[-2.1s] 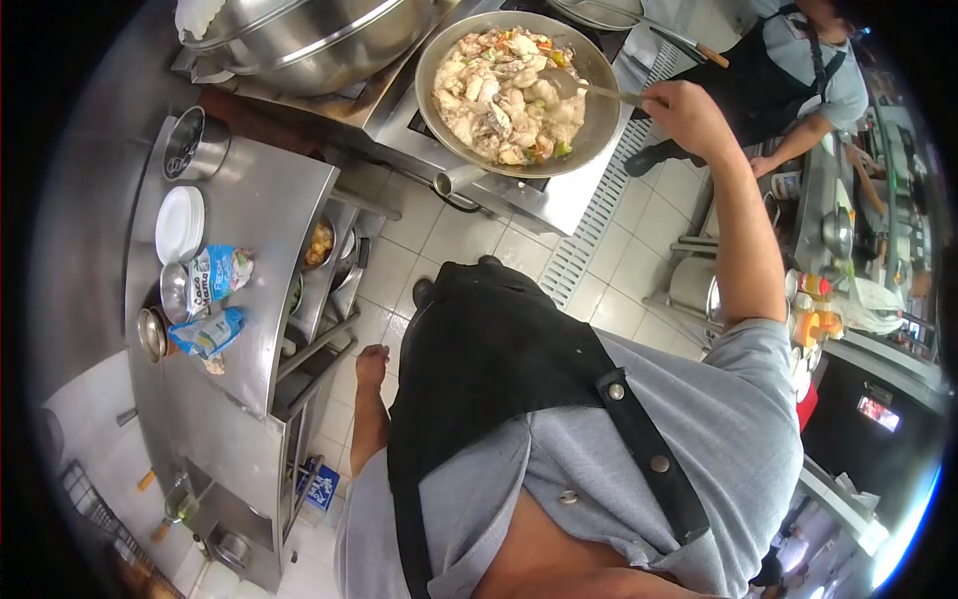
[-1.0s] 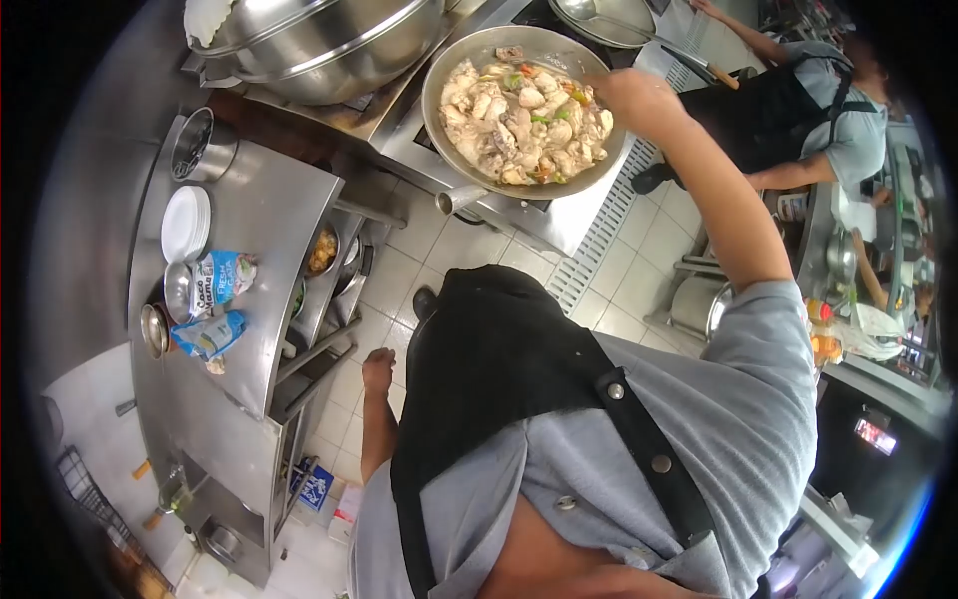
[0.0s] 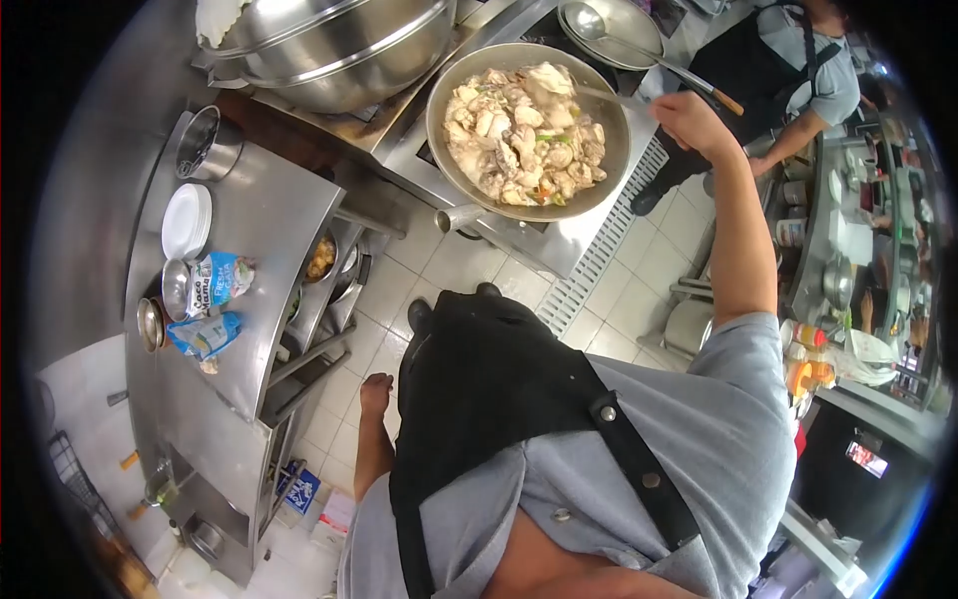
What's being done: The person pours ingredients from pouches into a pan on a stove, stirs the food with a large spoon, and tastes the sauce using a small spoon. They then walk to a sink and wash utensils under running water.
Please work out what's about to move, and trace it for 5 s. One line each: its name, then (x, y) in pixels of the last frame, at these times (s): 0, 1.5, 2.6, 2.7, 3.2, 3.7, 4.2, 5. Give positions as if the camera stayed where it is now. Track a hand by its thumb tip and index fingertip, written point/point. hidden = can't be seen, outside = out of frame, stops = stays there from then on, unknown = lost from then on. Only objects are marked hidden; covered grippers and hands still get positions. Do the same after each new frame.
large metal spoon with teal handle: (606, 96) (598, 203) (573, 229) (563, 222) stops
blue and white coconut milk pouch: (222, 280) (222, 280) (216, 285) (231, 280) (558, 210) (572, 199) (589, 158) (566, 119)
left hand: (385, 376)/(385, 378) (353, 349)/(351, 345) (190, 293)/(185, 297) (194, 287)/(192, 293) (581, 222)/(564, 222) (385, 306)/(380, 301) (330, 365)/(328, 366) (330, 355)/(330, 356)
right hand: (647, 110)/(644, 119) (639, 232)/(625, 213) (592, 280)/(598, 243) (558, 280)/(582, 237) (530, 249)/(581, 204) (554, 226)/(579, 204) (564, 171)/(584, 170) (538, 125)/(568, 134)

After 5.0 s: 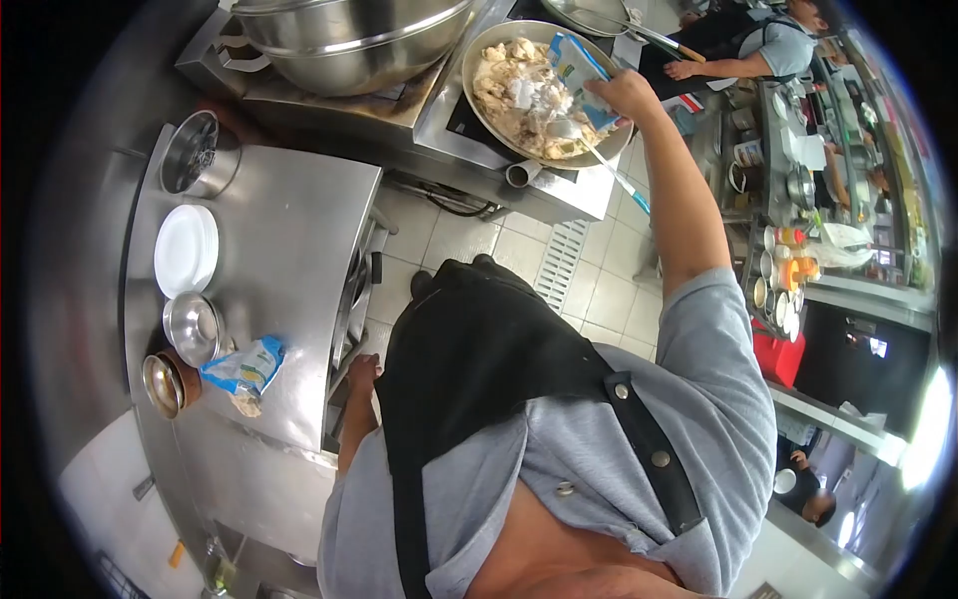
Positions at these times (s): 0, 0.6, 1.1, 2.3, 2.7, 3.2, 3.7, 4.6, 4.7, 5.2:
blue and white coconut milk pouch: (587, 81) (627, 108) (569, 91) (603, 91) (572, 72) (554, 61) (558, 58) (529, 58) (534, 53) (559, 56)
left hand: (374, 356)/(372, 358) (391, 370)/(386, 366) (394, 335)/(394, 337) (607, 79)/(601, 74) (569, 69)/(563, 63) (539, 60)/(545, 45) (555, 63)/(551, 51) (482, 98)/(464, 70) (456, 153)/(437, 130) (334, 398)/(312, 397)
right hand: (584, 86)/(600, 92) (630, 108)/(644, 115) (575, 84)/(588, 84) (649, 107)/(651, 87) (632, 85)/(631, 60) (617, 65)/(617, 46) (614, 64)/(617, 54) (578, 63)/(585, 55) (582, 61)/(591, 55) (575, 86)/(591, 79)

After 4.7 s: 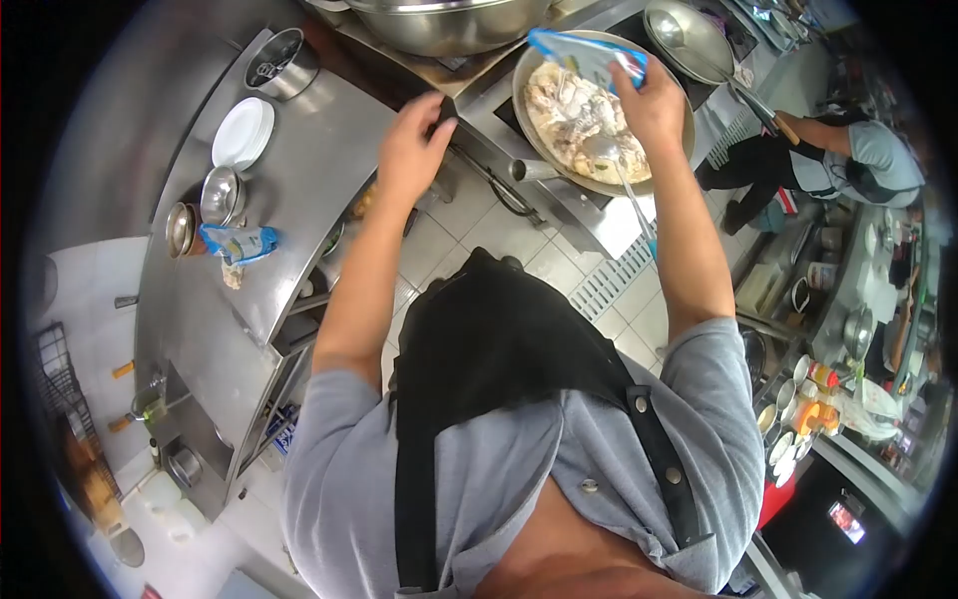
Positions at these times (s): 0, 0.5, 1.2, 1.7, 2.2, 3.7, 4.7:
blue and white coconut milk pouch: (588, 60) (590, 68) (627, 88) (644, 156) (502, 554) hidden hidden
blue and white coconut milk pouch: (239, 243) (239, 243) (236, 243) (248, 247) (245, 293) outside outside
left hand: (447, 124)/(437, 98) (282, 299)/(268, 290) (264, 246)/(230, 244) (279, 258)/(271, 252) (268, 341)/(280, 312) (180, 60)/outside (280, 171)/(282, 169)
right hand: (610, 67)/(629, 67) (597, 93)/(624, 93) (620, 117)/(646, 125) (644, 177)/(657, 180) (467, 568)/(486, 553) (222, 48)/outside outside

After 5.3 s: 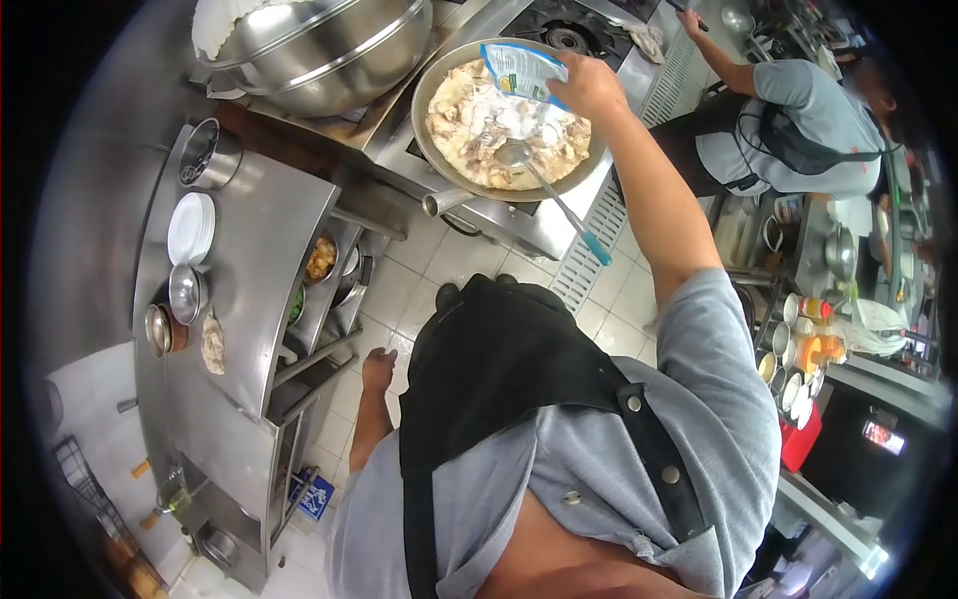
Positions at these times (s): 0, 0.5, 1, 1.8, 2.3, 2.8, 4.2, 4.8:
blue and white coconut milk pouch: (525, 73) (588, 92) (497, 90) (522, 80) (543, 90) (564, 88) (596, 135) (592, 173)
left hand: (392, 351)/(380, 348) (384, 357)/(376, 356) (430, 106)/(421, 72) (511, 80)/(510, 70) (548, 77)/(546, 66) (535, 84)/(535, 70) (371, 274)/(369, 261) (383, 300)/(385, 289)
right hand: (551, 84)/(553, 62) (603, 94)/(605, 66) (511, 91)/(504, 61) (529, 90)/(540, 76) (559, 88)/(565, 72) (589, 87)/(598, 77) (614, 149)/(627, 151) (614, 186)/(626, 185)

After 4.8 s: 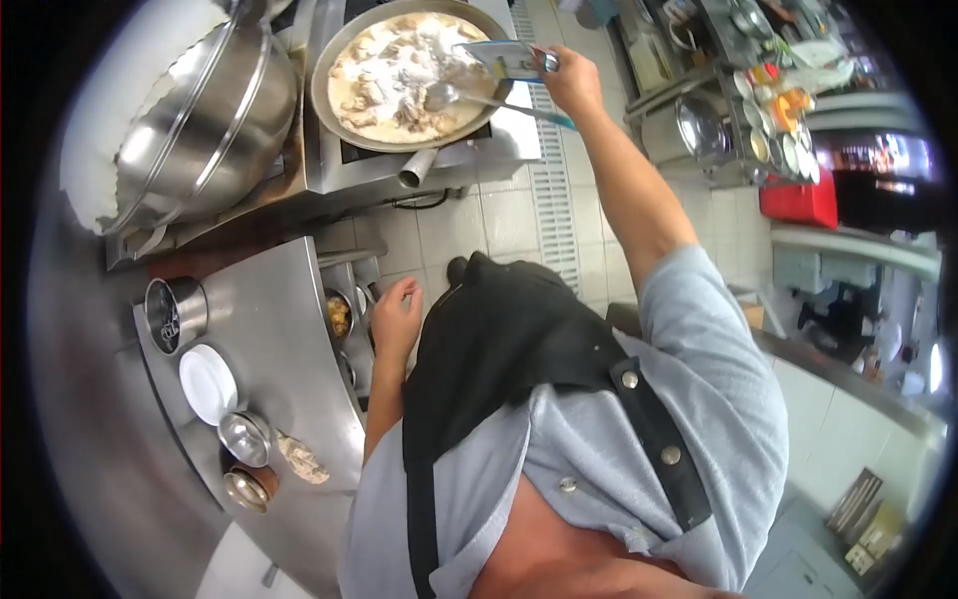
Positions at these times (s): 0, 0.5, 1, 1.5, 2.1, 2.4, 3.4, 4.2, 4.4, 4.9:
large metal spoon with teal handle: (507, 106) (507, 106) (507, 106) (507, 106) (507, 106) (507, 106) outside (486, 19) (487, 20) (526, 52)
blue and white coconut milk pouch: (507, 61) (529, 50) (712, 255) (710, 377) hidden hidden hidden hidden hidden hidden
left hand: (415, 291)/(409, 281) (461, 276)/(457, 265) (585, 290)/(583, 280) (665, 341)/(667, 332) unknown
right hand: (534, 58)/(543, 53) (555, 64)/(564, 62) (714, 276)/(705, 261) (711, 377)/(701, 390) (690, 246)/(688, 236) (623, 157)/(621, 131) outside (511, 9)/(509, 8) (539, 14)/(532, 7) (584, 51)/(565, 46)

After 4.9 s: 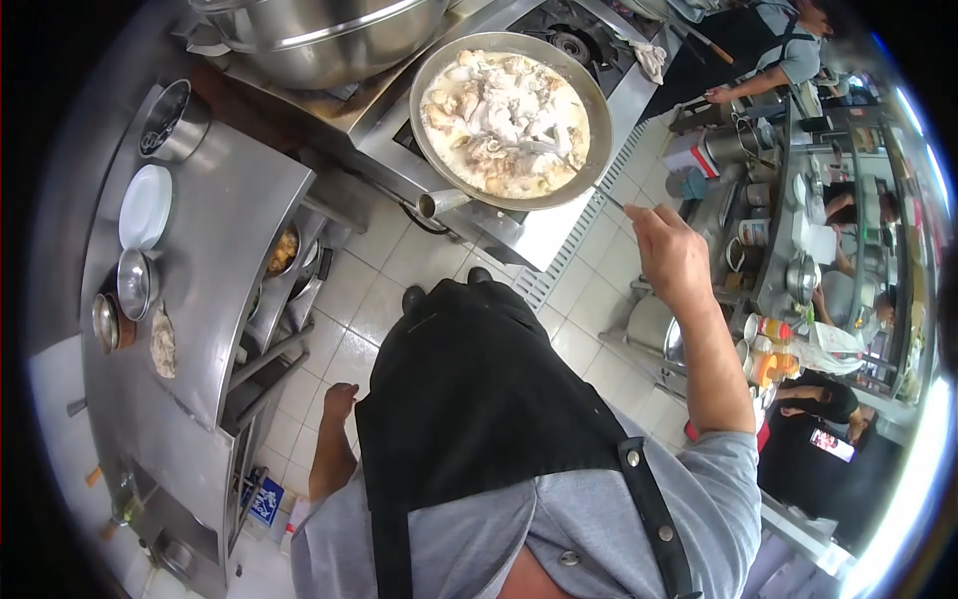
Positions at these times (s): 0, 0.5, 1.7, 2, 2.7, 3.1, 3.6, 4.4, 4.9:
large metal spoon with teal handle: (597, 186) (607, 148) (593, 141) (605, 115) (552, 93) (634, 80) (630, 68) (589, 133) (608, 111)
left hand: (351, 391)/(346, 393) (348, 330)/(346, 328) (389, 362)/(384, 362) (387, 352)/(381, 351) (390, 375)/(386, 370) (382, 352)/(377, 351) (388, 364)/(382, 363) (393, 354)/(386, 353) (389, 363)/(385, 363)
right hand: (641, 228)/(630, 211) (654, 183)/(647, 171) (630, 154)/(629, 157) (643, 132)/(640, 127) (593, 109)/(585, 107) (666, 92)/(659, 82) (664, 84)/(657, 76) (627, 141)/(619, 139) (649, 124)/(641, 117)

